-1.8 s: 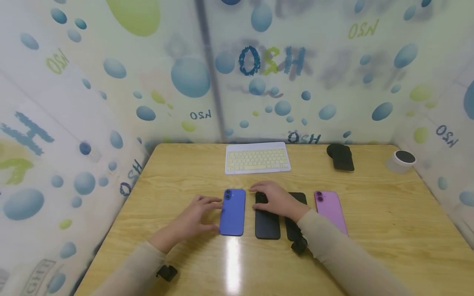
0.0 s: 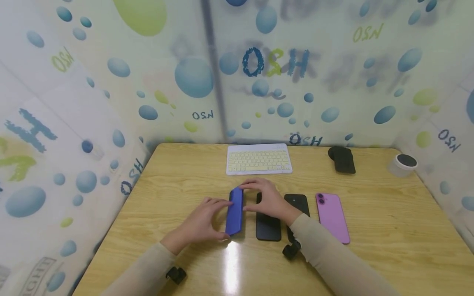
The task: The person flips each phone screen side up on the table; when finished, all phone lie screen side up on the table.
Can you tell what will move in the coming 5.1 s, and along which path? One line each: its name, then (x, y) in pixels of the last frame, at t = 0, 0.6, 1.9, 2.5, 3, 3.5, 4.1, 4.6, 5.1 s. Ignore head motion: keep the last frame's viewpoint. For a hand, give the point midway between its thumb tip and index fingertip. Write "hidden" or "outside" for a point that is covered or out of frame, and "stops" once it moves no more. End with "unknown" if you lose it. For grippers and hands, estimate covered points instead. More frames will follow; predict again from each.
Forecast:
blue phone: (235, 211) (234, 210) (224, 211) stops
left hand: (227, 220) (228, 216) (211, 214) (211, 218) (226, 216) (246, 219) (255, 221) stops
right hand: (236, 198) (232, 198) (228, 206) (229, 206) (252, 201) (272, 205) (274, 207) (274, 207) (273, 202)

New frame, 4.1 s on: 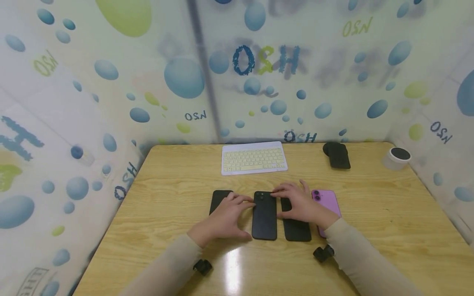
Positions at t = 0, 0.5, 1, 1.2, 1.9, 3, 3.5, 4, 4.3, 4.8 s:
black phone: (264, 215) (264, 215) (264, 214) (264, 214) (260, 212) (252, 213) stops
left hand: (251, 221) (252, 220) (250, 220) (252, 221) (256, 218) (244, 215) (239, 217) stops
right hand: (270, 205) (270, 206) (269, 201) (269, 199) (261, 198) (252, 203) (256, 207) (258, 207) (258, 207) (265, 205)

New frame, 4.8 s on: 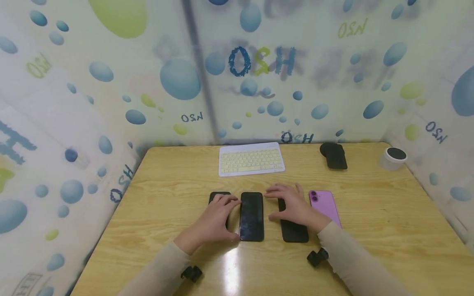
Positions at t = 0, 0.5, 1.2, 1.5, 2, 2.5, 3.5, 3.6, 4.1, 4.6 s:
black phone: (293, 217) (293, 217) (293, 217) (293, 217) (293, 217) (292, 217) (292, 216) (291, 216) (286, 213) (279, 214)
left hand: (237, 219) (256, 216) (277, 220) (279, 222) (280, 223) (280, 222) (283, 225) (284, 224) (283, 219) (276, 217)
right hand: (262, 206) (282, 203) (297, 205) (298, 207) (297, 207) (298, 206) (296, 202) (295, 201) (286, 200) (278, 200)

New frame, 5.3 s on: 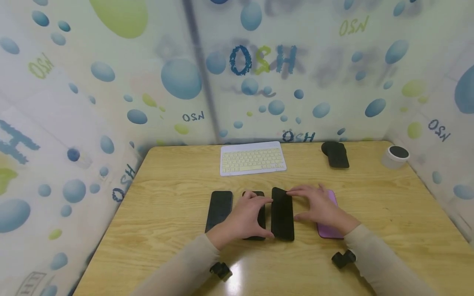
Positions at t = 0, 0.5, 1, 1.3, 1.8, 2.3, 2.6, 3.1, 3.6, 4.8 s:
left hand: (270, 218) (272, 222) (275, 218) (286, 217) (309, 219) (313, 218) (314, 220) (315, 221) (315, 221) (323, 216)
right hand: (287, 206) (290, 207) (293, 207) (313, 205) (331, 204) (330, 205) (330, 206) (331, 206) (333, 205) (327, 195)

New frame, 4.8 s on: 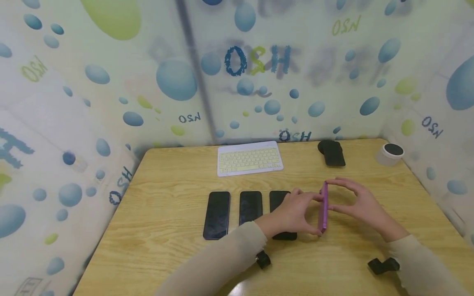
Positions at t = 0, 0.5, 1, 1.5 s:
left hand: (320, 215) (313, 212) (306, 211) (305, 216)
right hand: (324, 194) (318, 197) (320, 205) (324, 206)

